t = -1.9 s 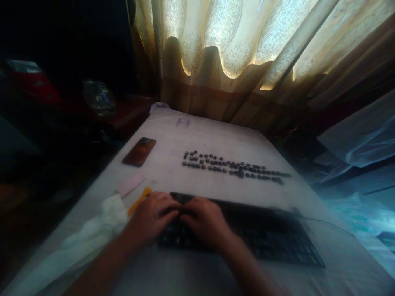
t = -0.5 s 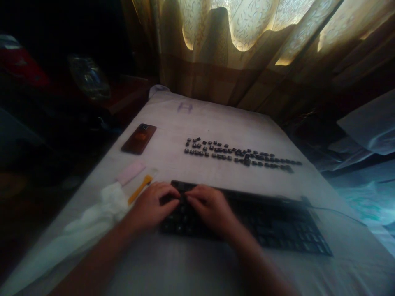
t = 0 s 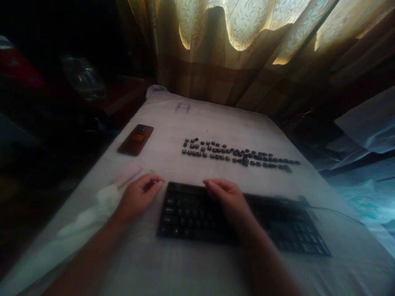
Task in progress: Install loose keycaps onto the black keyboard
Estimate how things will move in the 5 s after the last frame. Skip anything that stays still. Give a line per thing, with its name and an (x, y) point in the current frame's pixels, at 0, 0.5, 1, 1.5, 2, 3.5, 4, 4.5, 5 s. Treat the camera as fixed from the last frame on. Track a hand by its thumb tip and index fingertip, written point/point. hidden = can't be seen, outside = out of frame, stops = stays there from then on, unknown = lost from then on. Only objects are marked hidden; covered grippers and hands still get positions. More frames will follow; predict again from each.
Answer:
black keycap: (184, 152) (184, 152) (184, 152) (183, 152) (183, 163) hidden hidden hidden hidden
left hand: (162, 183)/(162, 183) (164, 183)/(166, 184) (164, 183)/(165, 186) (164, 183)/(167, 186) (166, 185)/(168, 186) (181, 209)/(186, 206) (179, 206)/(186, 209) (178, 206)/(186, 207) (178, 206)/(186, 205)
right hand: (206, 183)/(201, 184) (202, 185)/(197, 186) (193, 163)/(189, 162) (185, 153)/(184, 153) (185, 166)/(184, 164) (189, 206)/(184, 205) (190, 205)/(182, 207) (197, 166)/(193, 167) (189, 152)/(190, 154)

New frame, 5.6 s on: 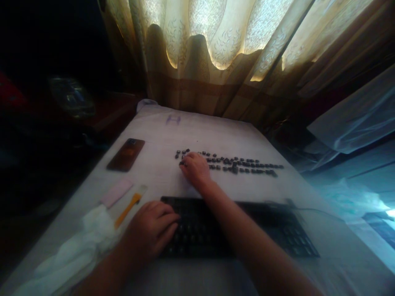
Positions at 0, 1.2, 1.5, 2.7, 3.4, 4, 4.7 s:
black keyboard: (233, 228) (233, 228) (233, 228) (229, 229) (230, 233) (226, 231) (223, 230)
left hand: (172, 221)/(179, 218) (178, 227)/(187, 220) (181, 228)/(188, 220) (156, 200)/(160, 196) (160, 218)/(158, 204) unknown
right hand: (182, 165)/(182, 165) (191, 218)/(187, 221) (191, 217)/(187, 221) (304, 215)/(290, 209) (298, 216)/(282, 215) (302, 208)/(292, 203) (284, 201)/(274, 197)

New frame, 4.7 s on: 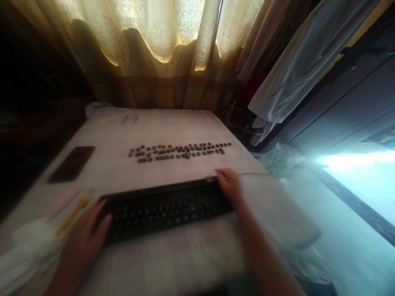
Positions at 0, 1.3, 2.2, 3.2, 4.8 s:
black keyboard: (168, 210) (180, 208) (168, 206) stops
left hand: (108, 216)/(104, 203) (133, 199)/(135, 188) (168, 225)/(177, 216) (143, 218)/(147, 206) (130, 171)/(129, 175)
right hand: (218, 174)/(214, 172) (223, 172)/(221, 172) (221, 172)/(219, 173) (222, 172)/(220, 173) (225, 143)/(223, 144)

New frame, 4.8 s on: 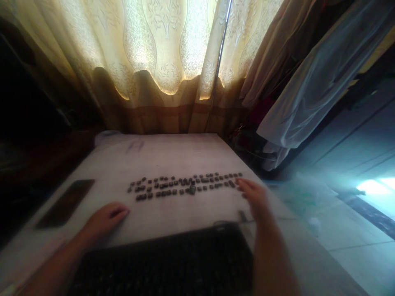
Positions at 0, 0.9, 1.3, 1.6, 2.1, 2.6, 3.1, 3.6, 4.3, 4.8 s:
black keyboard: (167, 266) (167, 266) (167, 266) (164, 278) (166, 281) (171, 284) stops
black keycap: (138, 198) (138, 198) (138, 198) (138, 198) (138, 198) (138, 198) (138, 198) (139, 198) (138, 201) (130, 221)
left hand: (127, 211)/(127, 214) (110, 211)/(110, 216) (89, 231)/(94, 229) (86, 247)/(93, 238) (85, 257)/(95, 245) (97, 240)/(104, 232) (135, 204)/(135, 197) (139, 201)/(138, 194) (141, 203)/(140, 196) (130, 223)/(132, 219)
right hand: (237, 180)/(234, 180) (277, 176)/(270, 170) (241, 208)/(238, 207) (236, 217)/(233, 218) (246, 196)/(245, 197) (254, 197)/(253, 195) (252, 198)/(252, 195) (252, 195)/(252, 195) stops

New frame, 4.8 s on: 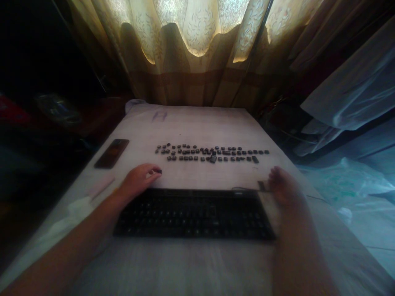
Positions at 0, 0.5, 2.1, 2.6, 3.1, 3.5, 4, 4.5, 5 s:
black keycap: (159, 173) (153, 200) hidden hidden hidden hidden hidden hidden hidden
left hand: (158, 175)/(159, 172) (152, 200)/(154, 197) (152, 208)/(157, 205) (151, 208)/(156, 205) (152, 207)/(156, 205) (152, 207)/(156, 205) (152, 207)/(156, 205) (149, 206)/(154, 206) (164, 163)/(164, 159)

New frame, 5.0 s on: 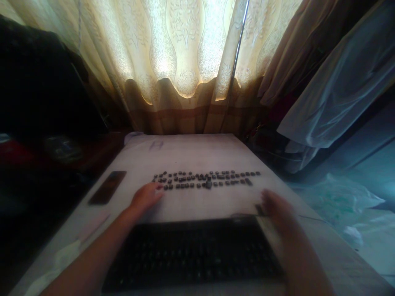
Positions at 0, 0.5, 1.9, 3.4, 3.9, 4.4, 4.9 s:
left hand: (161, 193)/(162, 189) (167, 189)/(165, 186) (153, 240)/(158, 234) (151, 248)/(159, 243) stops

